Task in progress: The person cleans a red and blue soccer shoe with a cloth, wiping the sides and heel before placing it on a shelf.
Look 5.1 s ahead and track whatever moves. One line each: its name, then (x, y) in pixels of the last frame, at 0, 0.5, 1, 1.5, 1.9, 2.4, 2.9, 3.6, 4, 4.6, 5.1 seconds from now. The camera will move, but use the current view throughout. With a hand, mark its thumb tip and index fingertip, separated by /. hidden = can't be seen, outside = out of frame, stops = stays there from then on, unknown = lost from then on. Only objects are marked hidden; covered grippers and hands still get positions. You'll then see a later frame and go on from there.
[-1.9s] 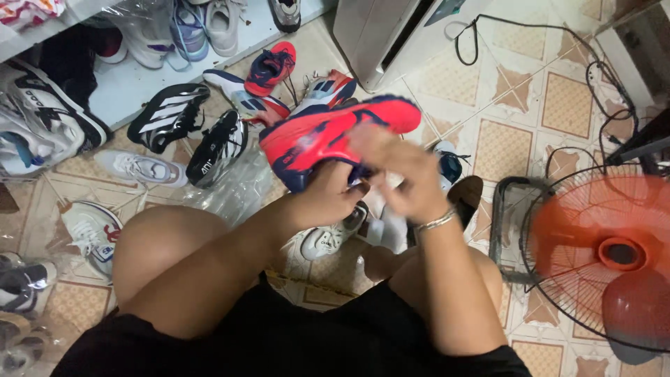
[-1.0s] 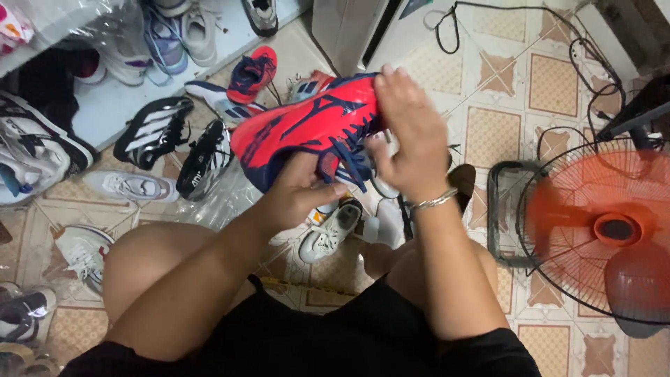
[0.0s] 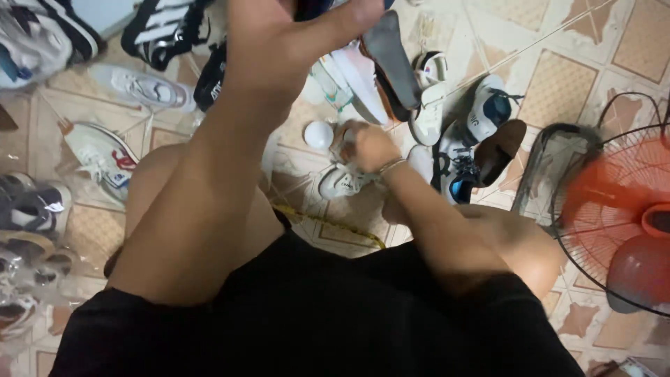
red and navy soccer shoe: (335, 6) outside outside outside outside (391, 35) (398, 96) (388, 88) (390, 85) (397, 83) (401, 98)
left hand: (365, 13)/outside outside outside (382, 10)/outside (383, 50)/outside (397, 121)/(405, 77) (381, 152)/(405, 128) (366, 141)/(386, 122) (380, 140)/(401, 113) (365, 136)/(391, 111) (377, 145)/(402, 125)
right hand: (349, 149)/(346, 125) (320, 171)/(318, 160) (331, 122)/(333, 116) (523, 98)/(537, 76) (413, 161)/(439, 160) (383, 168)/(421, 142) (430, 127)/(461, 82) (416, 104)/(449, 50) (432, 120)/(437, 74) (462, 108)/(485, 54) (442, 82)/(496, 14)

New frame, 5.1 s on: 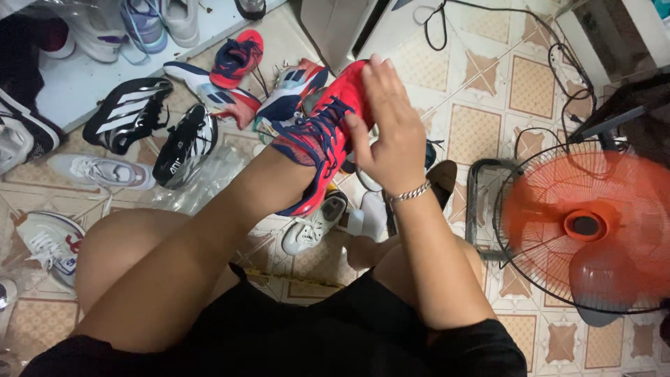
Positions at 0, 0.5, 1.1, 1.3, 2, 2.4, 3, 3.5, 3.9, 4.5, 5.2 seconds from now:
red and navy soccer shoe: (329, 134) (319, 129) (321, 127) (318, 130) (322, 134) (323, 125) (318, 129) (325, 152) (329, 148) (320, 126) (310, 120)
left hand: (319, 172)/(334, 153) (316, 166)/(324, 154) (320, 163)/(333, 149) (315, 164)/(328, 152) (318, 169)/(331, 155) (316, 166)/(326, 147) (305, 165)/(315, 141) (325, 180)/(338, 154) (317, 186)/(330, 162) (313, 180)/(322, 157) (308, 146)/(315, 133)
right hand: (349, 116)/(366, 70) (330, 133)/(340, 96) (343, 134)/(347, 100) (330, 134)/(337, 100) (341, 129)/(347, 94) (355, 139)/(352, 103) (344, 175)/(327, 146) (348, 157)/(340, 111) (357, 138)/(350, 97) (341, 154)/(340, 111) (336, 181)/(312, 155)

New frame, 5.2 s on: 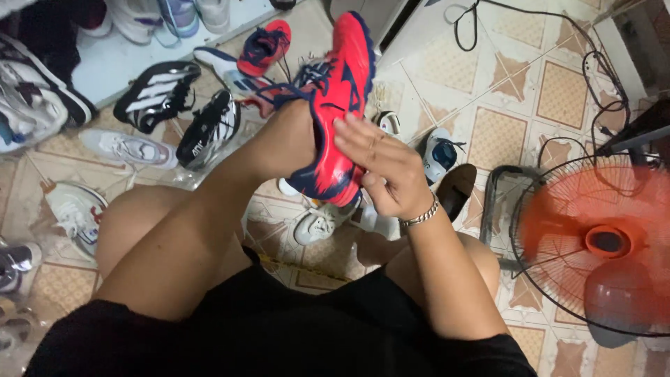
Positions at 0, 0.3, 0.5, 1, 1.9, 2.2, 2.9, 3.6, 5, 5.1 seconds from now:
red and navy soccer shoe: (337, 110) (340, 128) (336, 107) (292, 64) (278, 60) (299, 58) (303, 68) (290, 92) (319, 101) (315, 102)
left hand: (333, 135)/(342, 123) (343, 168)/(355, 142) (342, 169)/(349, 146) (328, 110)/(316, 91) (323, 106)/(307, 90) (335, 125)/(326, 89) (331, 134)/(323, 91) (323, 99)/(318, 87) (299, 103)/(341, 93) (300, 104)/(343, 90)
right hand: (361, 172)/(337, 145) (365, 174)/(356, 155) (345, 212)/(321, 188) (344, 177)/(335, 150) (316, 177)/(313, 124) (318, 148)/(333, 87) (313, 162)/(342, 87) (316, 164)/(334, 97) (300, 173)/(326, 93) (291, 170)/(323, 83)

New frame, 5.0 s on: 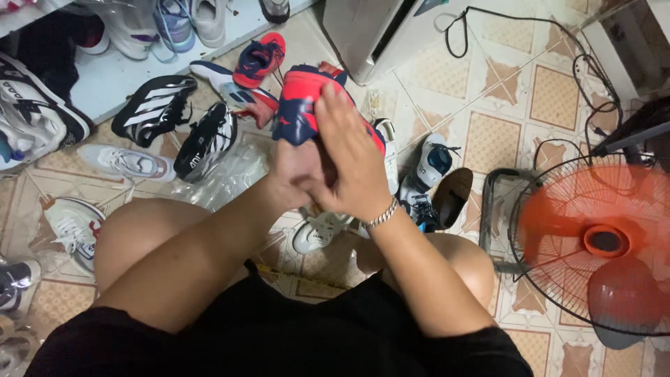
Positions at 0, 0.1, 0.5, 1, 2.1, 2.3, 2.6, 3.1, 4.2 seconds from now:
red and navy soccer shoe: (314, 110) (310, 111) (313, 115) (299, 116) (310, 121) (309, 119) (304, 119) (291, 128) (288, 110)
left hand: (294, 112)/(336, 102) (295, 113)/(337, 99) (271, 113)/(333, 94) (270, 130)/(325, 116) (294, 128)/(331, 105) (282, 126)/(328, 96) (305, 134)/(331, 113) (295, 147)/(321, 113) (278, 126)/(308, 117)
right hand: (296, 179)/(319, 101) (287, 176)/(316, 91) (297, 170)/(325, 94) (312, 167)/(336, 99) (335, 151)/(345, 108) (333, 137)/(353, 87) (338, 141)/(360, 90) (306, 171)/(325, 103) (316, 153)/(327, 94)

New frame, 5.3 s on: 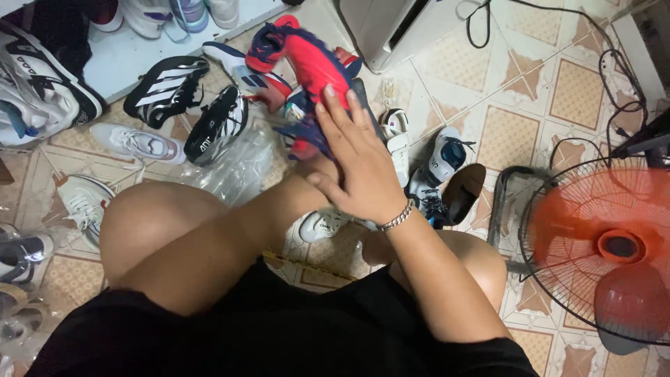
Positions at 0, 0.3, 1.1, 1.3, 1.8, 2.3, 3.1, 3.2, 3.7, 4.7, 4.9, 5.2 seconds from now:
red and navy soccer shoe: (314, 89) (352, 153) (361, 148) (348, 144) (317, 123) (353, 177) (394, 105) (394, 109) (377, 133) (370, 152) stops
red and navy soccer shoe: (269, 42) (269, 42) (269, 42) (269, 42) (269, 42) (269, 42) (269, 42) (269, 42) (269, 42) (295, 83) (318, 95) (300, 80)
left hand: (368, 177)/(377, 138) (361, 198)/(374, 183) (372, 171)/(383, 155) (370, 171)/(381, 156) (361, 177)/(367, 163) (360, 193)/(363, 178) (323, 139)/(338, 97) (322, 116)/(322, 69) (294, 78)/(289, 67) (325, 112)/(314, 57) (339, 129)/(315, 62) (336, 117)/(287, 47)
right hand: (308, 175)/(321, 103) (330, 145)/(350, 79) (396, 103)/(390, 98) (380, 127)/(379, 97) (351, 134)/(344, 97) (350, 133)/(359, 114) (426, 115)/(422, 125) (411, 133)/(408, 140) (353, 147)/(367, 130) (342, 114)/(322, 89) (366, 91)/(348, 68) (345, 121)/(335, 100)

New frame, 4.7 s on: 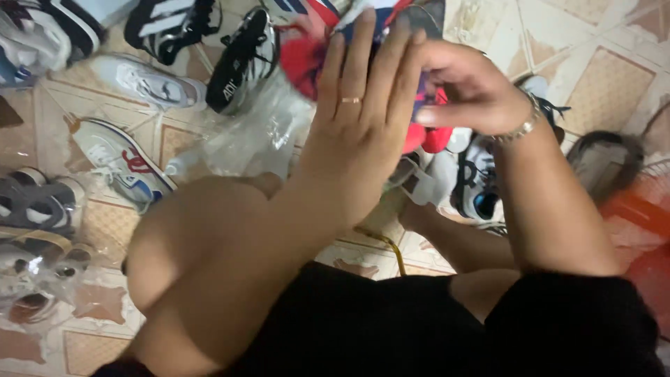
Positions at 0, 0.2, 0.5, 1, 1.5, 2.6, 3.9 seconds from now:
red and navy soccer shoe: (361, 79) (403, 118) (378, 86) (391, 92) (427, 104) (409, 143) (448, 140)
small white cloth: hidden hidden hidden hidden (344, 201) (483, 143) (568, 111)
left hand: (401, 125)/(408, 45) (417, 151)/(405, 50) (418, 136)/(360, 16) (422, 148)/(393, 32) (440, 146)/(414, 34) (443, 171)/(446, 72) (468, 181)/(447, 51)
right hand: (422, 117)/(396, 69) (471, 87)/(447, 36) (410, 90)/(400, 55) (357, 121)/(347, 93) (337, 170)/(330, 147) (479, 148)/(479, 143) (594, 118)/(558, 92)

